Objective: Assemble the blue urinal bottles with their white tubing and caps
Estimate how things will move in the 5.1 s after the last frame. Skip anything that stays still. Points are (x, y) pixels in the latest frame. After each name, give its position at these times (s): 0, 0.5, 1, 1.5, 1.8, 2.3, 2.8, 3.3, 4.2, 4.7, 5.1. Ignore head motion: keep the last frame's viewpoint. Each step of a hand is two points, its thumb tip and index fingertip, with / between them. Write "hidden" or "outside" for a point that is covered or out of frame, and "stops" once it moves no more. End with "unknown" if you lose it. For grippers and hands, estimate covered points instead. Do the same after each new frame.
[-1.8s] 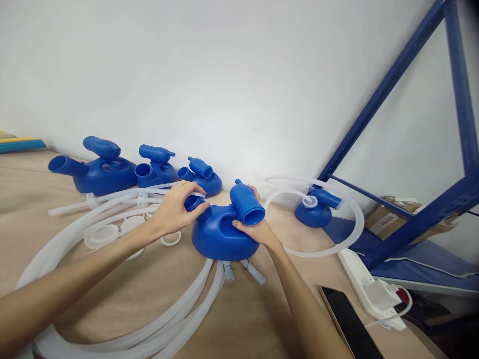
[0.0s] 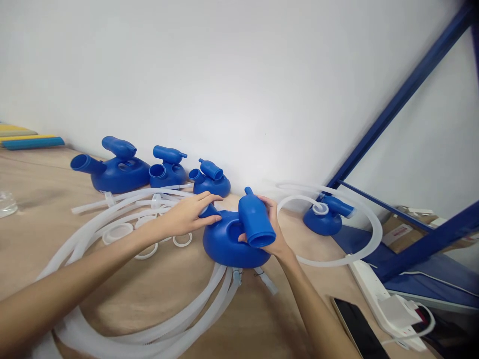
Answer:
blue urinal bottle: (232, 242) (227, 252) (227, 252) (227, 252) (227, 252) (227, 252) (227, 252) (227, 252) (238, 245) (242, 250) (261, 217)
blue funnel attachment: (256, 219) (288, 214) (263, 224) (249, 235) (249, 235) (249, 234) (247, 240) (254, 229) (242, 212) (244, 206) (294, 187)
white plastic ring: hidden (201, 209) (201, 209) (201, 209) (201, 209) (201, 209) (201, 209) (201, 209) (201, 209) (201, 209) (243, 164)
white plastic ring: (182, 238) (183, 238) (202, 232) (236, 222) (236, 227) (238, 225) (230, 238) (222, 212) (227, 217) (272, 203) (297, 196)
left hand: (222, 219)/(224, 203) (191, 230)/(196, 223) unknown
right hand: (234, 242)/(255, 198) (265, 220)/(286, 194) (244, 223)/(257, 218) (221, 248)/(230, 223) (221, 247)/(230, 227) (226, 237)/(232, 224) (225, 242)/(230, 228) (240, 257)/(244, 207) (254, 230)/(250, 219) (250, 231)/(244, 223) (278, 205)/(280, 196)

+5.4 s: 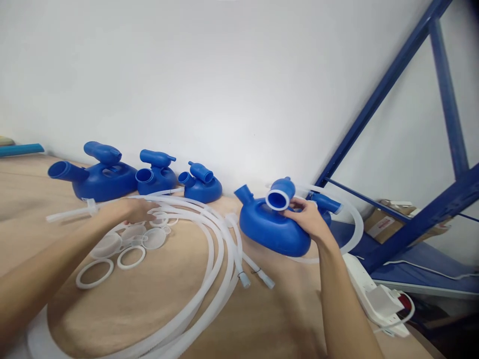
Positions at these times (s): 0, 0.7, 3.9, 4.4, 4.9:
blue urinal bottle: (273, 229) (266, 238) hidden (234, 242) (234, 243)
blue funnel attachment: (281, 193) (275, 210) hidden (251, 208) (247, 215)
white plastic ring: (277, 200) (269, 217) hidden (256, 225) (251, 234)
white corrugated tube with cap: hidden (215, 246) (137, 285) (161, 277) (165, 277)
right hand: (278, 209)/(280, 204) (271, 226)/(273, 203) unknown

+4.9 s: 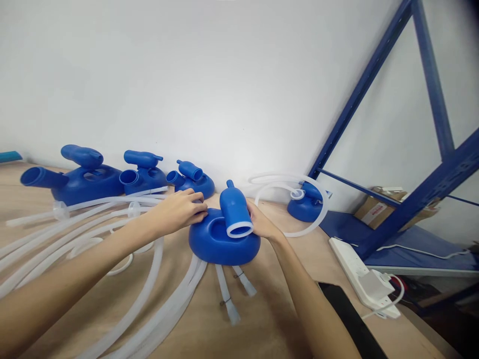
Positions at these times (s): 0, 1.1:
blue urinal bottle: (223, 241) (249, 237)
blue funnel attachment: (235, 211) (258, 205)
white plastic ring: (240, 230) (263, 217)
white corrugated tube with cap: (150, 281) (118, 283)
left hand: (206, 212)/(203, 213) (163, 205)/(168, 198)
right hand: (228, 222)/(226, 196) (253, 214)/(251, 197)

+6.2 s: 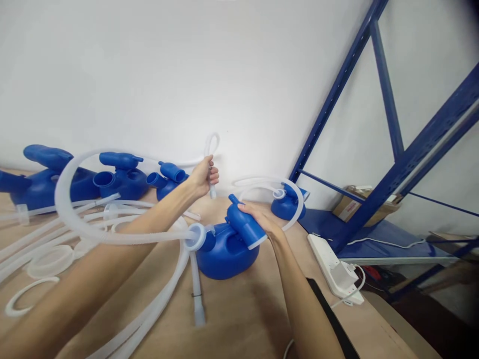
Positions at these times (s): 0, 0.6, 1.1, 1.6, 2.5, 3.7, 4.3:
white corrugated tube with cap: (66, 194) (98, 250) (117, 251) (111, 232) (107, 235) (112, 230) (112, 231)
left hand: (214, 154)/(210, 164) (219, 162)/(215, 174) (235, 174)/(221, 180) (235, 170)/(231, 182) (220, 189)/(220, 198) (228, 196)/(214, 208) (228, 199)/(219, 209)

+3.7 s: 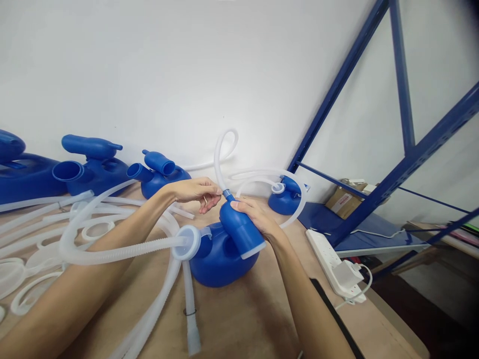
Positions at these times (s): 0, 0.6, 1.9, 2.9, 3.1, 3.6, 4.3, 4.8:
blue urinal bottle: (222, 259) (222, 259) (222, 259) (223, 252) (221, 250) (225, 243) (218, 254) (210, 263)
blue funnel attachment: (241, 227) (241, 227) (240, 224) (232, 216) (228, 216) (232, 208) (217, 201) (201, 209)
white plastic ring: (253, 250) (254, 249) (250, 248) (234, 233) (227, 232) (237, 226) (208, 211) (191, 223)
white corrugated tube with cap: (67, 245) (69, 246) (62, 238) (53, 233) (59, 222) (56, 207) (156, 175) (128, 173)
white lid with tether: hidden hidden hidden hidden hidden hidden (73, 270) (147, 225)
left hand: (227, 193)/(210, 207) (227, 197)/(216, 208) (223, 196)/(221, 204) (228, 194)/(223, 200) (228, 191)/(223, 196) (208, 192)/(205, 195) (88, 264)/(110, 241) (163, 221)/(165, 204)
right hand: (229, 203)/(228, 210) (230, 202)/(223, 209) (230, 201)/(221, 204) (231, 237)/(224, 220) (227, 237)/(222, 218) (231, 223)/(228, 209) (215, 214)/(235, 201) (201, 224)/(202, 192)

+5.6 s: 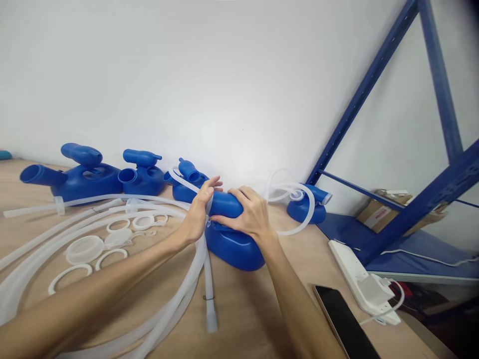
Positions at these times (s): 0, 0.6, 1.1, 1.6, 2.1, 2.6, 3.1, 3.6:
blue funnel attachment: (225, 205) (226, 209) (241, 190) (260, 179) (250, 181) (252, 178) (246, 185) (232, 210)
white lid with tether: (209, 201) (215, 191) (221, 181) (246, 165) (238, 165) (241, 162) (234, 179) (225, 213)
left hand: (209, 186)/(219, 178) (212, 203)/(232, 190) (214, 172)/(222, 170) (237, 210)/(233, 192) (227, 196)/(228, 194) (233, 195)/(230, 192) (229, 205)/(225, 163) (227, 233)/(240, 204)
right hand: (210, 216)/(225, 194) (197, 229)/(216, 194) (220, 201)/(241, 179) (241, 183)/(257, 174) (234, 182)/(250, 175) (234, 180)/(254, 170) (227, 198)/(242, 169) (249, 237)/(248, 223)

